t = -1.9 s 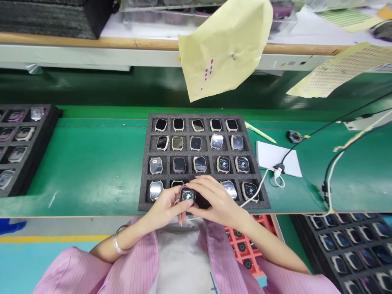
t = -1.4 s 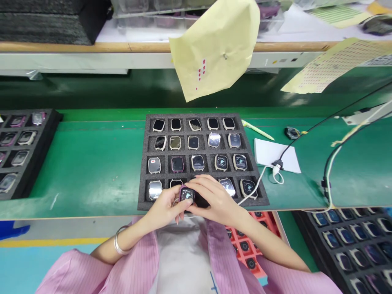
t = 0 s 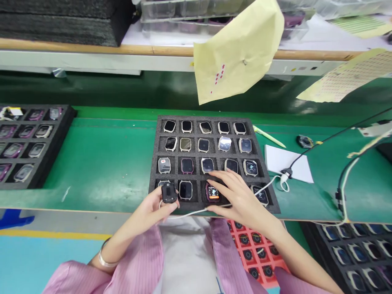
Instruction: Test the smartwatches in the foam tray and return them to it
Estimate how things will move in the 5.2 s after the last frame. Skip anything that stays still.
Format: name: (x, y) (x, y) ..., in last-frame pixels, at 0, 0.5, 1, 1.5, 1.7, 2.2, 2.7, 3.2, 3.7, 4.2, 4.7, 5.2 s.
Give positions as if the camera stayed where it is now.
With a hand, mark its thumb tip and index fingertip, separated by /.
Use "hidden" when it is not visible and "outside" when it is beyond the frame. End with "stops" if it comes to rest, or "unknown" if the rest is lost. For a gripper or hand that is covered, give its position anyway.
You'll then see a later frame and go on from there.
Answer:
silver smartwatch: (186, 190) (186, 189) (171, 188) (172, 190) (173, 191) (178, 195) (183, 192) (188, 188) stops
silver smartwatch: (163, 185) (163, 185) (163, 185) (163, 185) (163, 185) (163, 185) (163, 185) (164, 186) (160, 188) (164, 191) (165, 193) (165, 195)
black watch charger with white cable: (168, 193) (159, 190) hidden hidden hidden hidden (139, 201) (133, 194) hidden hidden hidden hidden
left hand: (180, 203)/(178, 197) (174, 207)/(173, 192) (180, 192)/(180, 188) (179, 193)/(178, 193) (179, 193)/(179, 193) (183, 207)/(180, 197) (150, 210)/(153, 206) (156, 211)/(159, 191) (165, 191)/(167, 190) (167, 191)/(168, 194) (167, 193)/(167, 195) (167, 196)/(169, 194)
right hand: (208, 198)/(205, 184) (186, 195)/(184, 183) (173, 195)/(166, 182) (172, 197)/(168, 183) (172, 198)/(168, 184) (176, 202)/(172, 186) (169, 195)/(166, 183) (162, 195)/(156, 178) (160, 200)/(153, 180) (160, 202)/(156, 180) (161, 201)/(156, 183) (161, 202)/(155, 185)

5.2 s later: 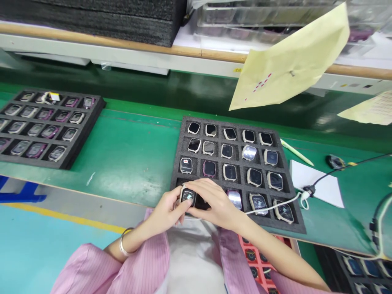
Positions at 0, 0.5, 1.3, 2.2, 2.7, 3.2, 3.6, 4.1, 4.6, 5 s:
silver smartwatch: (188, 198) (189, 198) (194, 185) stops
silver smartwatch with sticker: (186, 166) (186, 166) (188, 166) (195, 168) (204, 178) (208, 184) (210, 190) (201, 188) (198, 195) (202, 208)
left hand: (193, 199)/(192, 197) (192, 206)/(191, 199) (191, 170)/(196, 163) (198, 172)/(198, 155) (208, 189)/(208, 166) (215, 196)/(217, 170) (217, 200)/(220, 176) (203, 194)/(210, 176) (202, 198)/(213, 190) (203, 206)/(213, 205)

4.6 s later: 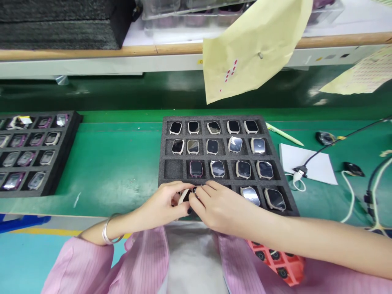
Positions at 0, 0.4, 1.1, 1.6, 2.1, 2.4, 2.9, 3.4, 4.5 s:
silver smartwatch with sticker: (186, 198) (190, 212) (189, 208) (190, 208) (191, 211) (190, 211) (190, 210) (192, 212) (178, 169)
left hand: (186, 203)/(198, 192) (187, 212)/(199, 208) (197, 209)/(196, 211) (199, 210)/(201, 206) (198, 208)/(199, 208) (198, 211)/(198, 205) (198, 209)/(197, 206) (197, 214)/(199, 203) (181, 175)/(180, 158)
right hand: (198, 202)/(195, 200) (200, 196)/(202, 203) (202, 205)/(204, 212) (200, 206)/(202, 214) (201, 211)/(197, 209) (201, 208)/(195, 210) (208, 213)/(198, 218) (209, 210)/(198, 208) (198, 105)/(193, 101)

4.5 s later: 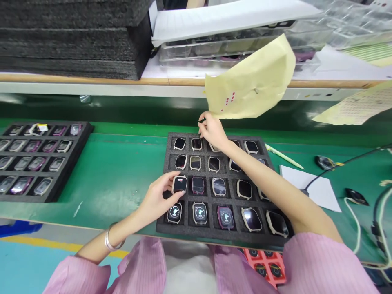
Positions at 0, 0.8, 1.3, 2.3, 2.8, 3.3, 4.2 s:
silver smartwatch: (200, 213) (200, 213) (200, 213) (188, 225) (229, 235) (231, 212) (225, 215)
silver smartwatch: (175, 212) (175, 212) (174, 216) (162, 251) (200, 252) (204, 214) (204, 218)
left hand: (182, 190)/(181, 173) (179, 195)/(175, 177) (182, 212)/(172, 204) (170, 215)/(170, 203) (201, 217)/(201, 198) (204, 201)/(201, 191) (204, 210)/(203, 191)
right hand: (200, 125)/(196, 121) (201, 118)/(197, 116) (206, 129)/(198, 124) (185, 220)/(191, 209) (222, 228)/(219, 209) (235, 211)/(222, 190) (229, 218)/(220, 198)

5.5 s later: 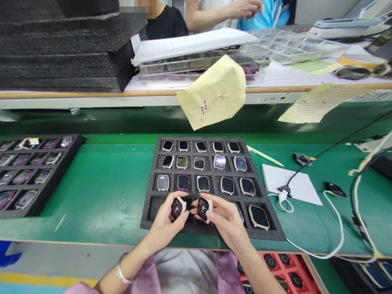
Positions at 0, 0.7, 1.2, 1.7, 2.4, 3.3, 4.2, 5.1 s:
purple smartwatch: hidden hidden hidden hidden hidden (203, 208) (197, 217) (204, 214)
silver smartwatch: (204, 209) (210, 213) (209, 213) (207, 209) (207, 212) (172, 211) (172, 211) hidden
silver smartwatch: (178, 208) (180, 208) (178, 209) (177, 207) (178, 211) (157, 208) (157, 210) (172, 215)
left hand: (187, 213)/(186, 197) (187, 211)/(187, 196) (189, 210)/(186, 194) (177, 207)/(181, 193) (178, 213)/(183, 198) (160, 205)/(164, 195) (167, 212)/(163, 196) (184, 219)/(180, 205)
right hand: (208, 214)/(202, 196) (212, 212)/(205, 195) (212, 212)/(205, 193) (212, 204)/(202, 188) (206, 211)/(200, 194) (198, 208)/(195, 197) (197, 220)/(195, 209) (211, 214)/(197, 197)

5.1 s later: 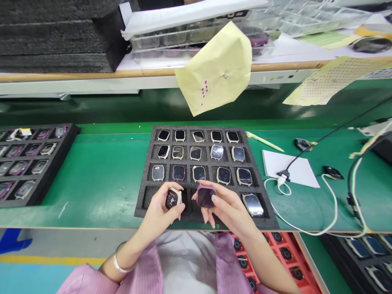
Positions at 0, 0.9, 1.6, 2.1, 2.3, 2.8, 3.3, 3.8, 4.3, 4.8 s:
purple smartwatch: (206, 197) (205, 203) (208, 205) (208, 205) (208, 205) (215, 211) (204, 197) (202, 200) (204, 196) (202, 200)
silver smartwatch: (173, 198) (176, 204) (176, 207) (176, 207) (176, 206) (173, 208) (171, 196) (174, 200) stops
left hand: (185, 202)/(181, 189) (186, 208)/(184, 193) (184, 211)/(184, 196) (185, 211)/(185, 196) (184, 210)/(184, 196) (183, 212)/(181, 198) (177, 201)/(177, 182) (174, 205)/(177, 185) (174, 208)/(178, 187) (173, 208)/(176, 188)
right hand: (212, 196)/(199, 181) (209, 210)/(200, 186) (210, 210)/(201, 189) (210, 213)/(201, 191) (210, 212)/(201, 191) (219, 222)/(206, 199) (209, 209)/(198, 179) (200, 210)/(195, 183) (204, 204)/(200, 182) (199, 214)/(197, 181)

